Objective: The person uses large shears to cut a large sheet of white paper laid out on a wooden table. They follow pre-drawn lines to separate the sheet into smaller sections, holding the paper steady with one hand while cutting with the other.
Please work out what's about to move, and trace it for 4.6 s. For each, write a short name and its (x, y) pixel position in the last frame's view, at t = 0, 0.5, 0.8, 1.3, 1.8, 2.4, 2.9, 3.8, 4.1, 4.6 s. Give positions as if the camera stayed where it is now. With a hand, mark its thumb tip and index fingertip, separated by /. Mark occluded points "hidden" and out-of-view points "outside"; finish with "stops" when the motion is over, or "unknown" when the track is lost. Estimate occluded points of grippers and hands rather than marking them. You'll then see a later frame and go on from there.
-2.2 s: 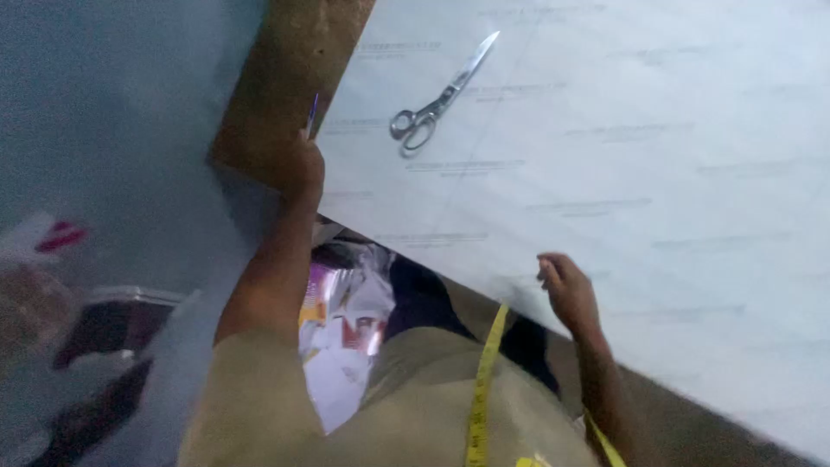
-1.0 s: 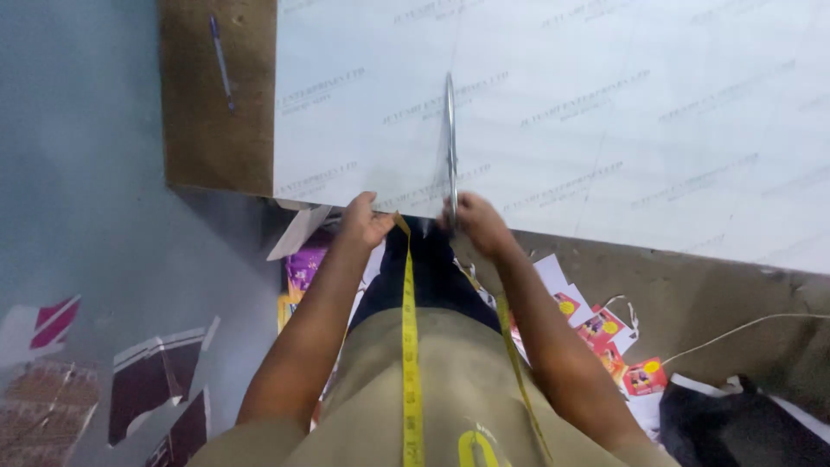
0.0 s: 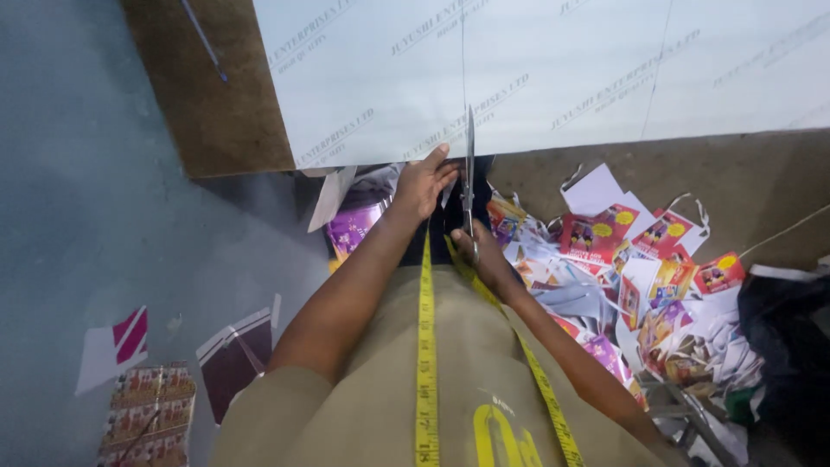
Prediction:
large metal shears: (469, 195) (466, 196) (465, 196) (466, 162) (466, 159) (463, 122) (463, 92) (452, 85) (462, 84) (462, 57)
large white printed paper sheet: (545, 71) (539, 81) (538, 80) (538, 79) (541, 80) (541, 77) (545, 67) outside stops
left hand: (447, 145)/(439, 149) (447, 147)/(440, 150) (447, 149)/(440, 153) (446, 146)/(446, 158) (445, 149)/(444, 161) (442, 151)/(444, 165) (443, 147)/(444, 157) (462, 165)/(479, 121) (464, 156)/(471, 126) (467, 155)/(472, 122)
right hand: (454, 231)/(458, 234) (448, 229)/(457, 239) (442, 232)/(455, 247) (444, 200)/(459, 213) (443, 197)/(461, 214) (439, 162)/(458, 183) (442, 132)/(463, 155) (436, 130)/(457, 117) (452, 121)/(460, 140) (439, 93)/(450, 109)

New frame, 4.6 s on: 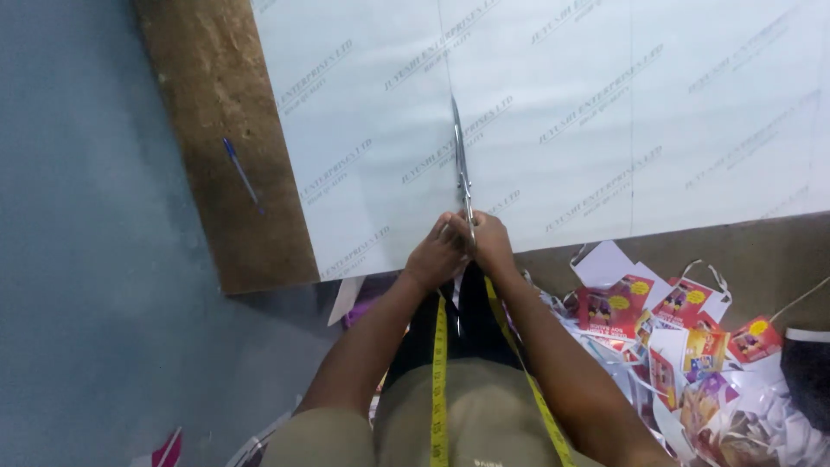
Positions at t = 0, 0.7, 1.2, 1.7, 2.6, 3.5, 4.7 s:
large metal shears: (463, 178) (460, 128) (452, 88) (440, 28) outside outside (498, 189)
right hand: (445, 212)/(456, 221) (441, 163)/(466, 187) (430, 119)/(456, 147) (419, 59)/(451, 87) outside outside (488, 220)/(503, 233)

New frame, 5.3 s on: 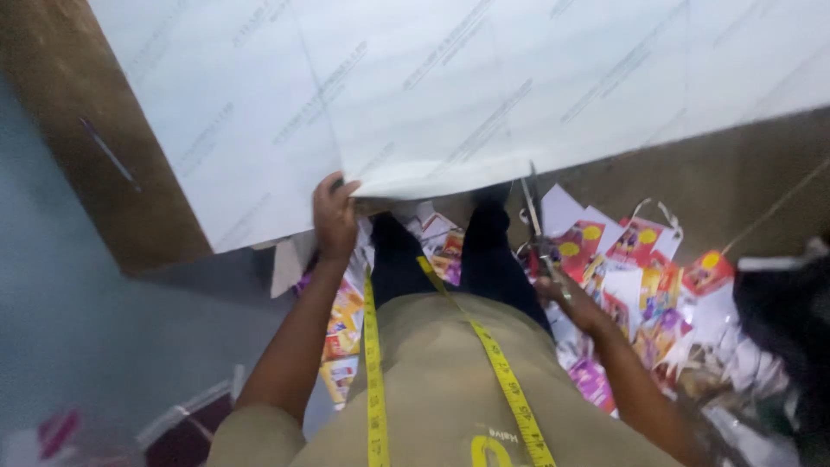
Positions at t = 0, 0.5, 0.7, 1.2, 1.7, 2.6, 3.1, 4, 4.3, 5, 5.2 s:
large metal shears: (539, 243) (531, 214) (526, 211) (527, 210) (528, 203) (526, 203) (524, 184) (518, 153) (525, 150) (519, 130) (520, 132)
large white printed paper sheet: (454, 84) (495, 106) (484, 117) (477, 129) (472, 133) (469, 134) (468, 132) (465, 125) (467, 120) (465, 119) (469, 101)
left hand: (351, 197)/(356, 185) (483, 202)/(484, 199) (503, 177)/(501, 189) (506, 176)/(503, 190) (506, 174)/(503, 190) (507, 174)/(503, 188) (506, 177)/(503, 190) (505, 178)/(500, 195) (501, 178)/(501, 188) (503, 184)/(507, 194) (494, 166)/(486, 192)
right hand: (539, 280)/(535, 273) (512, 250)/(521, 256) (510, 250)/(514, 249) (514, 245)/(521, 248) (510, 239)/(519, 243) (513, 244)/(524, 254) (511, 223)/(525, 231) (504, 191)/(519, 205) (515, 197)/(528, 204) (510, 168)/(520, 184) (508, 169)/(522, 187)

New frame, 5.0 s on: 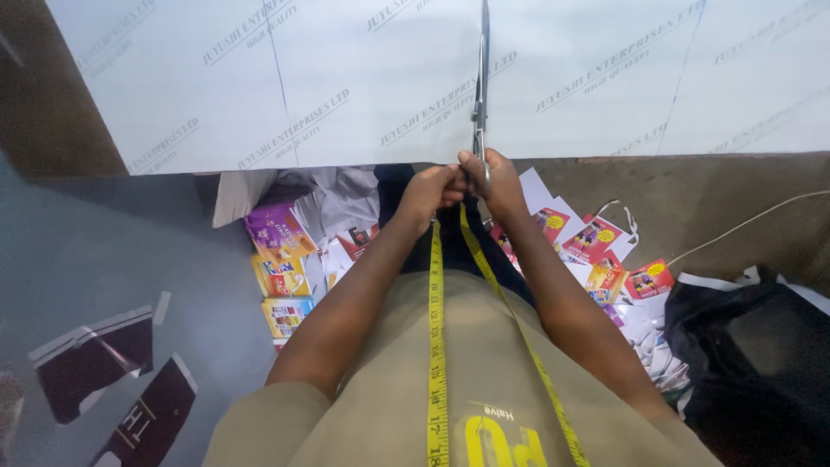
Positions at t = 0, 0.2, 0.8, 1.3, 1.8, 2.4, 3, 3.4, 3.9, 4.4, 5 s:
large metal shears: (480, 112) (480, 114) (481, 109) (481, 97) (485, 49) outside outside outside outside outside outside
large white printed paper sheet: (434, 80) (443, 60) stops
left hand: (456, 165)/(459, 176) (446, 145)/(433, 172) (480, 142)/(476, 88) (480, 155)/(488, 119) (485, 158)/(481, 123) (481, 154)/(491, 115) (475, 155)/(486, 116) stops
right hand: (461, 153)/(469, 171) (459, 153)/(471, 176) (465, 153)/(469, 168) (461, 142)/(469, 161) (469, 102)/(475, 122) (472, 21)/(478, 41) outside outside outside outside outside

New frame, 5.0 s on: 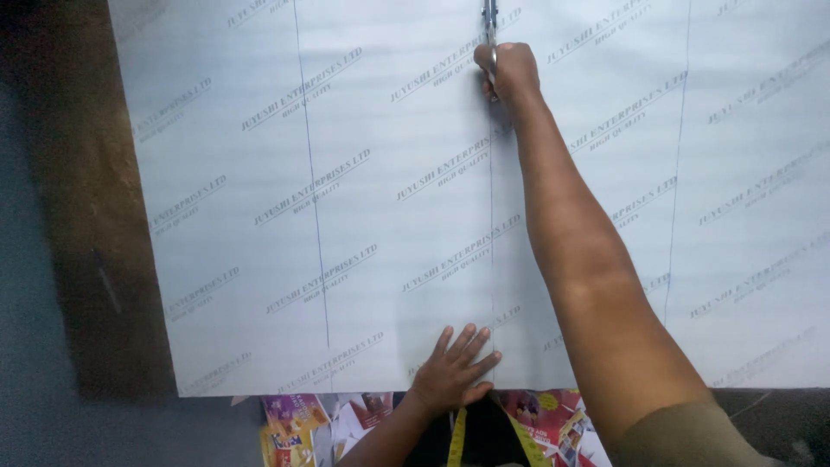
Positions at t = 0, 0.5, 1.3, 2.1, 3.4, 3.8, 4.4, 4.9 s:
large metal shears: (490, 17) (491, 24) outside (643, 423) (653, 418) (662, 399) (662, 384) (661, 360)
large white printed paper sheet: (473, 192) (473, 192) (473, 192) (473, 192) (549, 304) stops
left hand: (492, 384)/(498, 354) (489, 386)/(498, 353) (503, 375)/(509, 350) (622, 392)/(615, 383) (626, 371)/(622, 379) (626, 372)/(623, 380) stops
right hand: (486, 66)/(489, 74) (482, 69)/(489, 76) outside (641, 464)/(639, 453) (643, 461)/outside (651, 440)/(656, 453) (648, 428)/(654, 439) (646, 401)/(653, 413)

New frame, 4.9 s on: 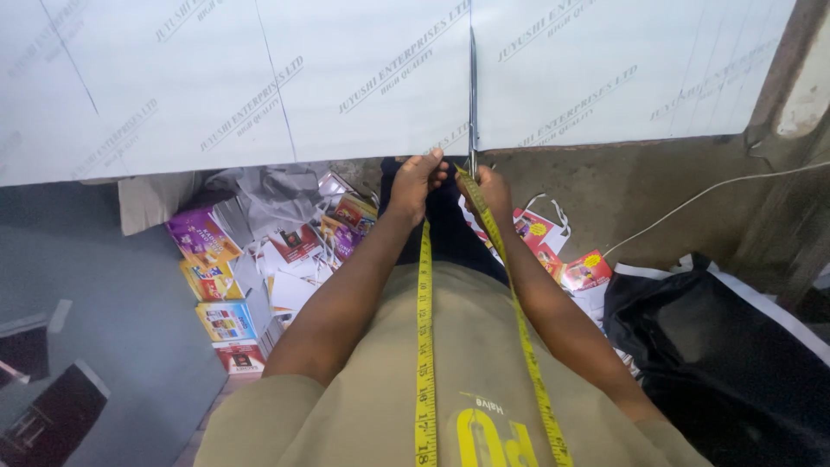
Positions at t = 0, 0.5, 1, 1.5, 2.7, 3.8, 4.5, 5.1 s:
large metal shears: (473, 130) (473, 98) (473, 66) (468, 35) (533, 90) (475, 32) outside outside
large white printed paper sheet: (376, 78) (378, 74) (379, 66) (371, 40) stops
left hand: (441, 151)/(441, 161) (440, 151)/(442, 163) (440, 152)/(442, 165) (437, 161)/(441, 161) (489, 148)/(490, 89) (481, 166)/(480, 112) (478, 160)/(485, 103) (476, 159)/(486, 99)
right hand: (454, 173)/(463, 187) (454, 143)/(467, 162) (454, 120)/(461, 131) (452, 94)/(457, 104) (516, 145)/(558, 151) (460, 89)/(462, 105) (459, 36)/(464, 55) (456, 1)/(463, 19)

